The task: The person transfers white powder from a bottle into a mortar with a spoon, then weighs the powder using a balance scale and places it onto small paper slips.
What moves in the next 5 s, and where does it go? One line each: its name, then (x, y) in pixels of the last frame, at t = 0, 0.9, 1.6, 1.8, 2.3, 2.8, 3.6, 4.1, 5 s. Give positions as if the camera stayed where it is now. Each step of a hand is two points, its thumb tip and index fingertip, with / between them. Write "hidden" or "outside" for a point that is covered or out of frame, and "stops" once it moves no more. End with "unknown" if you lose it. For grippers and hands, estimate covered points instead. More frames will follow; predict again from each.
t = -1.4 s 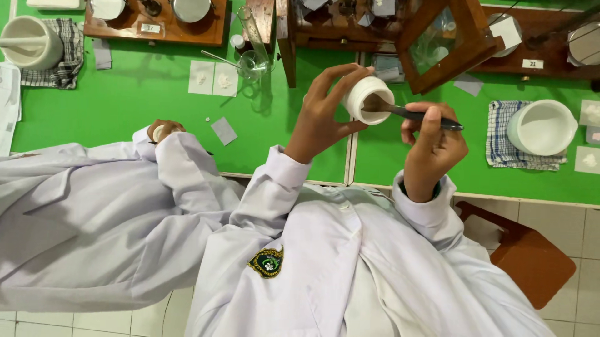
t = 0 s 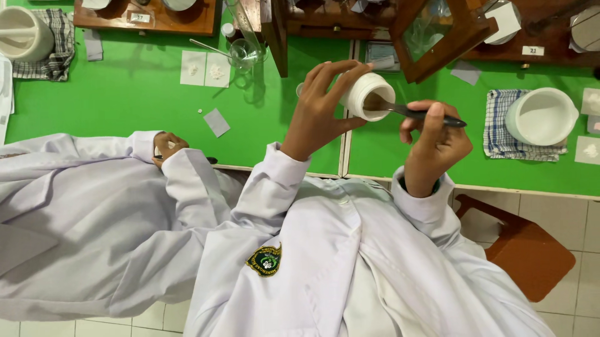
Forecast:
small white powder bottle: (369, 97) (335, 100) (338, 106) (339, 105) (341, 109) stops
dark-handled spoon: (412, 112) (391, 42) (383, 7) (383, 5) (382, 73) (384, 79) stops
left hand: (372, 110)/(367, 68) (342, 108)/(337, 85) (342, 111)/(339, 89) (341, 112)/(338, 89) (327, 52)/(330, 50) (336, 34)/(349, 43) (339, 34)/(348, 41) (345, 36)/(344, 46) (344, 35)/(345, 47)
right hand: (438, 106)/(412, 108) (404, 46)/(394, 39) (383, 15)/(386, 3) (380, 13)/outside (388, 83)/(386, 74) (392, 90)/(389, 82) stops

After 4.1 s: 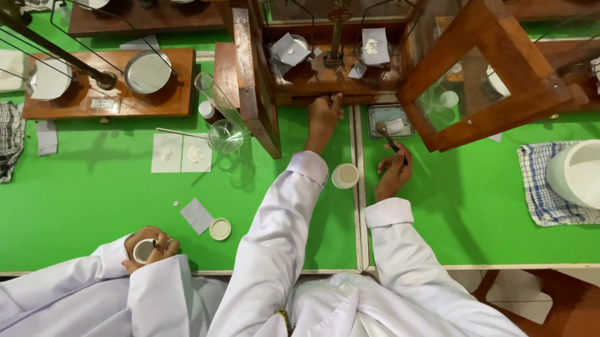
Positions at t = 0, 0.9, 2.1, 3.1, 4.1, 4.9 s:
dark-handled spoon: (391, 141) (393, 143) (387, 86) (381, 83) hidden (462, 187)
gray paper slip: (290, 50) (290, 50) (290, 50) hidden (297, 49) (432, 176)
small white tablet: (290, 51) (290, 51) hidden hidden hidden (427, 109)
left hand: (339, 94)/(338, 104) (338, 93)/(340, 105) (312, 92)/(315, 93) (302, 70)/(301, 71) (310, 90)/(303, 93) (416, 120)/(417, 116)
right hand: (404, 151)/(397, 143) (406, 152)/(398, 145) (378, 82)/(379, 85) (372, 76)/(366, 81) (305, 61)/(306, 68) (441, 178)/(441, 170)

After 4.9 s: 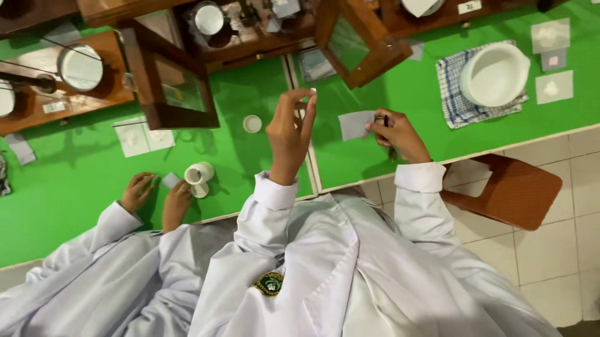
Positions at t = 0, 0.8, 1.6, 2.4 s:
dark-handled spoon: (386, 126) (416, 65) (374, 118) hidden
gray paper slip: (356, 124) (402, 58) (402, 58) hidden
small white tablet: (313, 91) (346, 28) hidden hidden
left hand: (311, 97)/(310, 95) (362, 36)/(358, 33) (272, 2)/(268, 11) (291, 9)/outside
right hand: (368, 121)/(368, 114) (410, 67)/(418, 56) (360, 119)/(357, 125) (294, 15)/(293, 19)

